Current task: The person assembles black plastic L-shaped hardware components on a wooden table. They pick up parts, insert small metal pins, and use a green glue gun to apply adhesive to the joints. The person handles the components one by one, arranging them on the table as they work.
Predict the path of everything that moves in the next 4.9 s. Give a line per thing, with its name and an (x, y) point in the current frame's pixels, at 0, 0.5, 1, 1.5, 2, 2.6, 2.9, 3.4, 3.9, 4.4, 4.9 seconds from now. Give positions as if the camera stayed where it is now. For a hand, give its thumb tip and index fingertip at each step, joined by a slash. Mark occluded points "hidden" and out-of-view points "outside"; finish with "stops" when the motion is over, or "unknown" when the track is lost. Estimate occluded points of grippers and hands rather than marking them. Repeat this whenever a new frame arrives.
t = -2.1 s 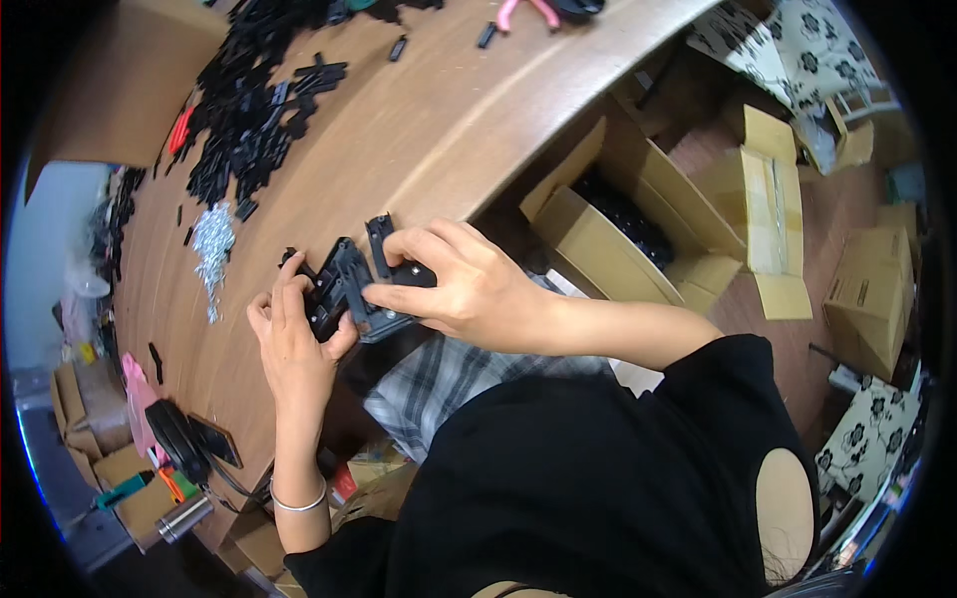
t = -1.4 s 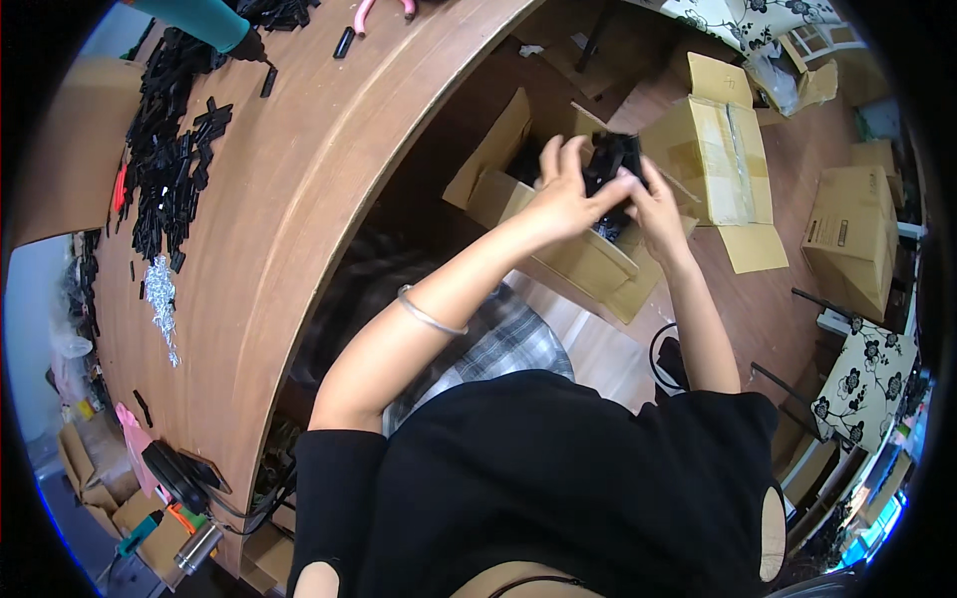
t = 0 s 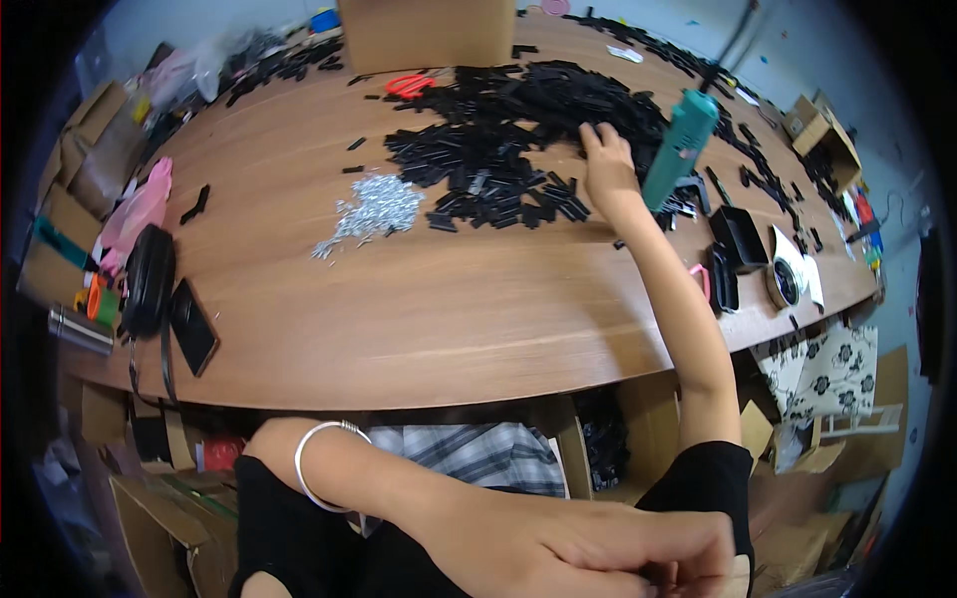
black L-shaped bracket: hidden (585, 107) (392, 216) (429, 259) (426, 258) (426, 261) (418, 258) (407, 262) (396, 280) (391, 276) (420, 292)
small black plastic insert: hidden hidden hidden hidden (617, 195) (590, 170) (480, 216) (442, 267) (431, 277) (422, 269) hidden
left hand: outside (639, 424)/(630, 335) (401, 223)/(407, 219) (425, 268)/(442, 251) (428, 262)/(440, 252) (441, 262)/(447, 242) (438, 263)/(443, 245) (466, 305)/(433, 244) (450, 285)/(417, 256) (446, 277)/(421, 246) (424, 285)/(414, 277)
right hand: (593, 161)/(581, 126) (570, 121)/(567, 97) (595, 163)/(589, 155) (651, 205)/(643, 189) (621, 190)/(619, 181) (588, 179)/(584, 166) (491, 226)/(492, 204) (458, 265)/(452, 251) (446, 275)/(439, 248) (442, 269)/(425, 245) (554, 134)/(530, 120)

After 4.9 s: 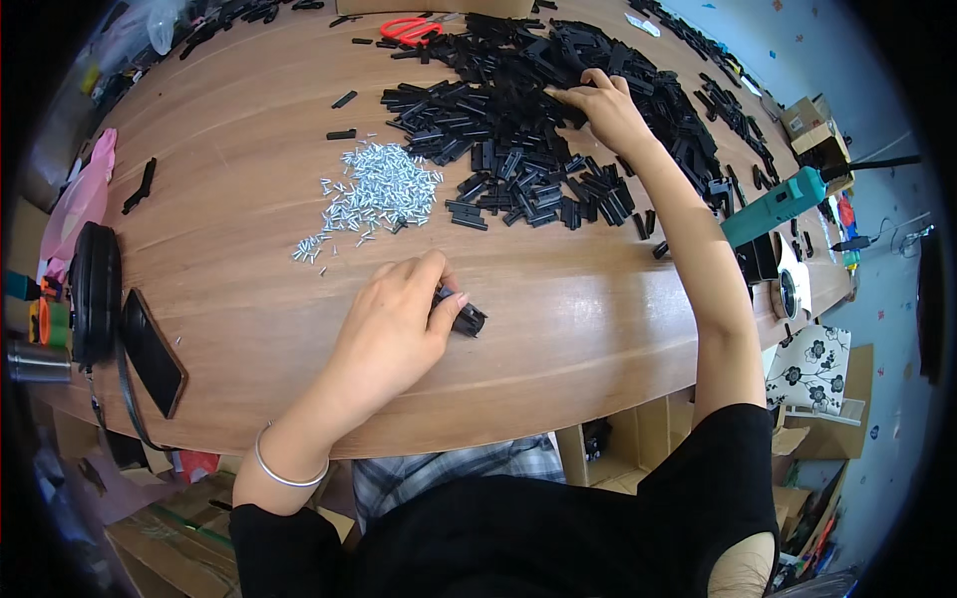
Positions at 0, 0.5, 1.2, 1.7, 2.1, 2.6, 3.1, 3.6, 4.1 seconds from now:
black L-shaped bracket: (453, 309) (450, 348) stops
black L-shaped bracket: (574, 102) (438, 246) (467, 271) (448, 270) (443, 282) (443, 307) (445, 315) (432, 283) (457, 294)
small black plastic insert: hidden hidden (653, 187) (508, 251) (472, 296) (469, 304) (479, 312) hidden hidden
left hand: (456, 298)/(443, 287) (445, 244)/(483, 241) (480, 275)/(483, 247) (517, 299)/(479, 241) (520, 310)/(468, 266) (511, 314)/(464, 287) (515, 325)/(475, 280) (488, 285)/(457, 247) (444, 271)/(433, 254)
right hand: (589, 109)/(563, 90) (512, 270)/(494, 254) (657, 176)/(648, 164) (529, 247)/(524, 230) (497, 284)/(491, 275) (494, 297)/(494, 287) (497, 311)/(488, 279) (482, 273)/(469, 249) (606, 125)/(580, 87)

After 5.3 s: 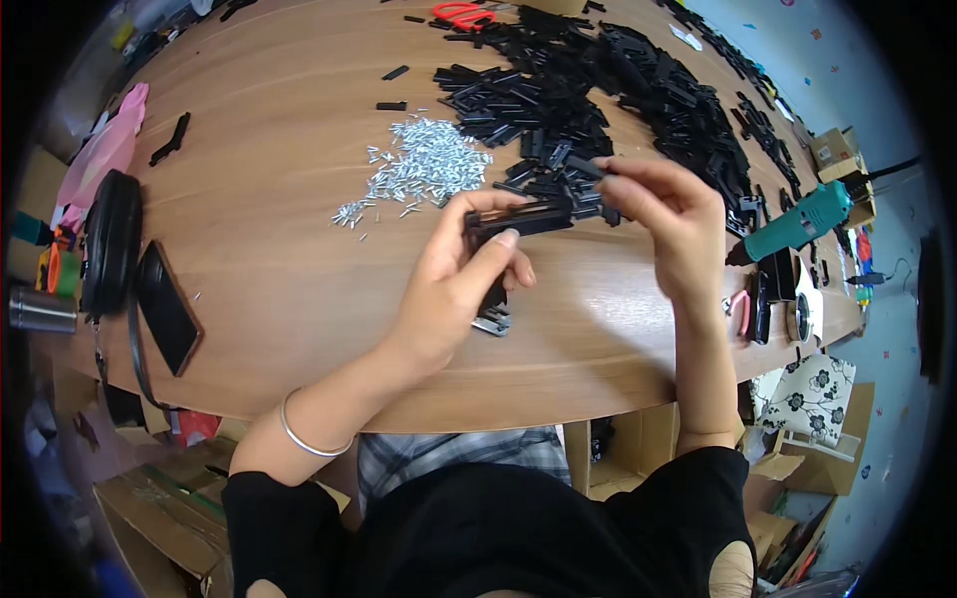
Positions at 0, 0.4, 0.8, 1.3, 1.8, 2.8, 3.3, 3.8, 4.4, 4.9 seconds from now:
black L-shaped bracket: (486, 232) (489, 248) (478, 281) (475, 283) (473, 229) (502, 287) stops
black L-shaped bracket: hidden hidden hidden hidden hidden (620, 173) (505, 271) (487, 223) (485, 246) (476, 255)
small black plastic insert: (586, 167) (532, 258) (516, 280) hidden hidden hidden hidden hidden hidden hidden
small black plastic insert: hidden hidden hidden hidden hidden hidden (676, 231) (586, 205) (529, 259) (524, 258)
left hand: (517, 234)/(520, 207) (571, 303)/(527, 229) (550, 293)/(512, 257) (542, 283)/(518, 234) (496, 229)/(490, 215) (543, 281)/(573, 201) (546, 275)/(555, 246) (517, 224)/(521, 196) (565, 300)/(528, 227) (557, 278)/(521, 229)
right hand: (629, 180)/(625, 160) (557, 254)/(560, 242) (548, 276)/(548, 252) (542, 278)/(536, 249) (598, 189)/(593, 170) (624, 206)/(631, 144) (681, 222)/(693, 205) (609, 194)/(606, 174) (555, 259)/(556, 245) (550, 263)/(546, 233)

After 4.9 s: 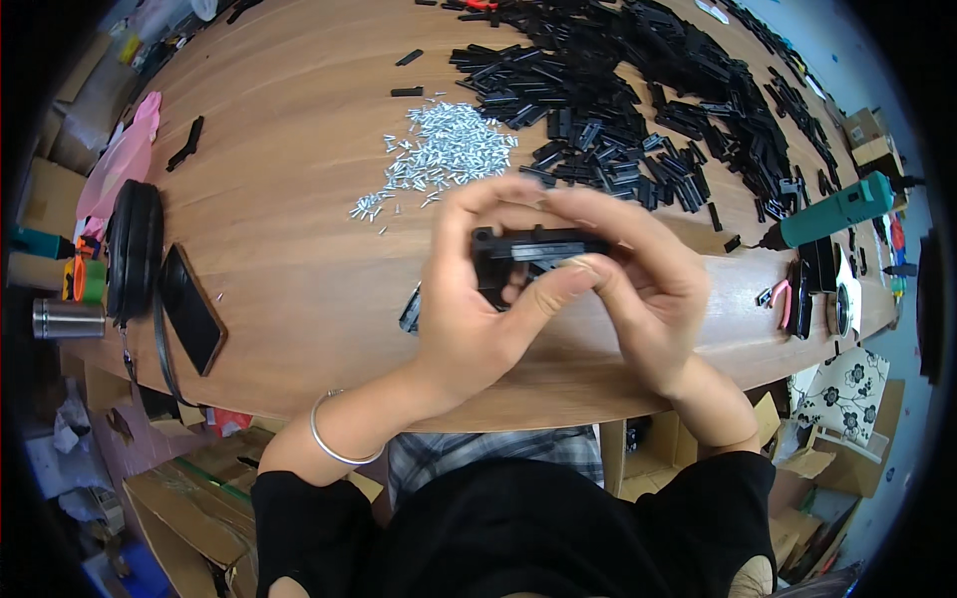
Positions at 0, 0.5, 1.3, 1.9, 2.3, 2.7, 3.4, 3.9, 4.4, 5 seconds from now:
black L-shaped bracket: (492, 250) (490, 264) (493, 239) (492, 229) stops
black L-shaped bracket: hidden hidden (666, 118) (540, 235) (557, 273) (508, 230) (506, 247) (498, 276) (498, 294) (349, 143)
small black plastic insert: (715, 217) (715, 217) (715, 217) (715, 217) (711, 214) (662, 175) (548, 262) (552, 273) (543, 291) hidden
left hand: (582, 273)/(542, 219) (561, 268)/(527, 222) (491, 227)/(480, 216) (545, 245)/(549, 191) (569, 271)/(569, 251) (534, 224)/(533, 202) (596, 302)/(547, 226) (588, 302)/(536, 227) (582, 303)/(546, 229) (324, 123)/(363, 108)
right hand: (576, 255)/(569, 223) (561, 262)/(552, 237) (677, 137)/(673, 111) (664, 245)/(661, 218) (724, 229)/(727, 209) (667, 192)/(657, 159) (579, 265)/(572, 245) (578, 273)/(572, 232) (563, 292)/(560, 260) (476, 79)/(471, 69)

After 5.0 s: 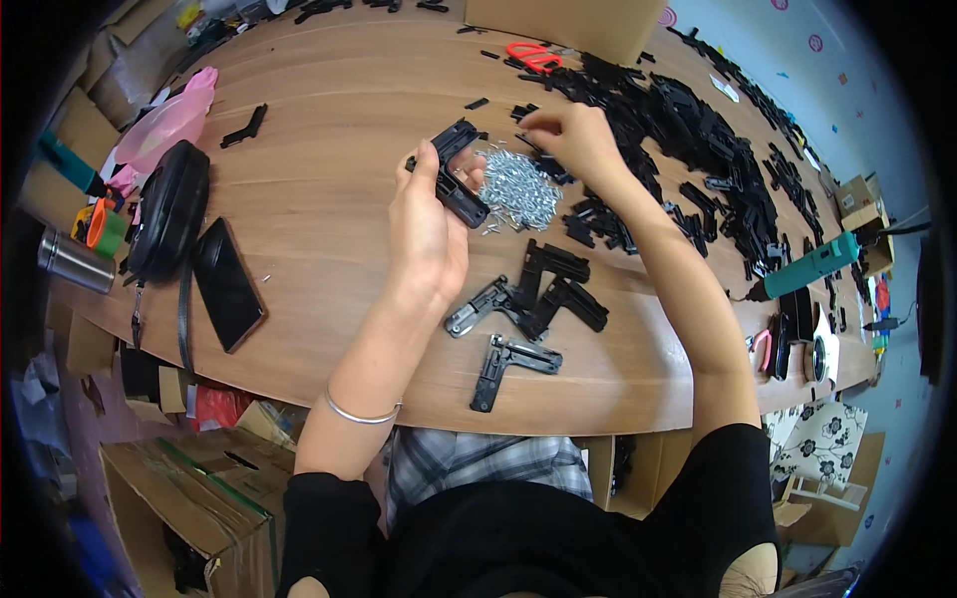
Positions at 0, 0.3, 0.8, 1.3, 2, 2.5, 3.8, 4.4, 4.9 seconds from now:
black L-shaped bracket: (501, 354) (501, 354) (501, 354) (501, 354) (501, 354) (501, 354) (505, 353) (441, 415) (436, 409)
black L-shaped bracket: (432, 166) (418, 163) (487, 202) (525, 398) (540, 470) (549, 497) (359, 350) stops
thin black plastic pin: (526, 141) (561, 166) (651, 245) (656, 413) (561, 465) hidden hidden hidden hidden
left hand: (421, 142)/(452, 139) (403, 143)/(432, 137) (499, 181)/(509, 175) (494, 394)/(548, 364) (539, 497)/(552, 424) (540, 509)/(577, 464) (388, 359)/(332, 313) (447, 412)/(456, 386) (435, 402)/(446, 367)
right hand: (533, 135)/(530, 125) (528, 142)/(527, 131) (665, 255)/(629, 209) (662, 417)/(642, 401) (554, 487)/(563, 476) (582, 483)/(548, 464) (558, 376)/(554, 345) (581, 162)/(573, 135) (564, 140)/(556, 133)

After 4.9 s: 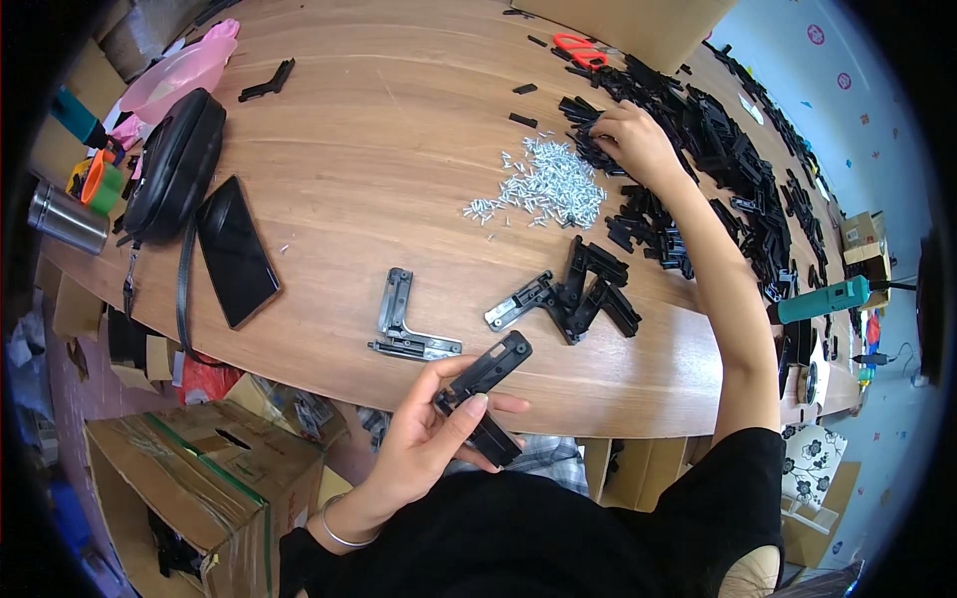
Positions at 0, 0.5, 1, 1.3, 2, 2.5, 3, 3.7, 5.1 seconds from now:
black L-shaped bracket: (459, 401) (485, 386) (544, 408) (565, 416) (592, 477) (514, 412) (511, 383) hidden (514, 395)
black L-shaped bracket: (585, 254) (585, 254) (585, 254) (585, 254) (585, 254) (585, 254) (583, 244) (504, 353) (605, 429)
thin black plastic pin: (594, 138) (630, 270) (596, 419) (560, 445) hidden hidden hidden hidden hidden
left hand: (476, 397)/(482, 360) (465, 380)/(491, 337) (520, 401)/(543, 356) (540, 419)/(569, 367) (578, 482)/(612, 430) (523, 410)/(509, 354) (546, 386)/(488, 295) (537, 378)/(506, 309) (591, 444)/(608, 378)
right hand: (604, 140)/(597, 131) (637, 275)/(620, 241) (603, 428)/(614, 415) (566, 446)/(582, 434) (610, 452)/(589, 445) (614, 330)/(604, 315) (609, 254)/(602, 221) (577, 143)/(574, 133) (606, 449)/(644, 415)

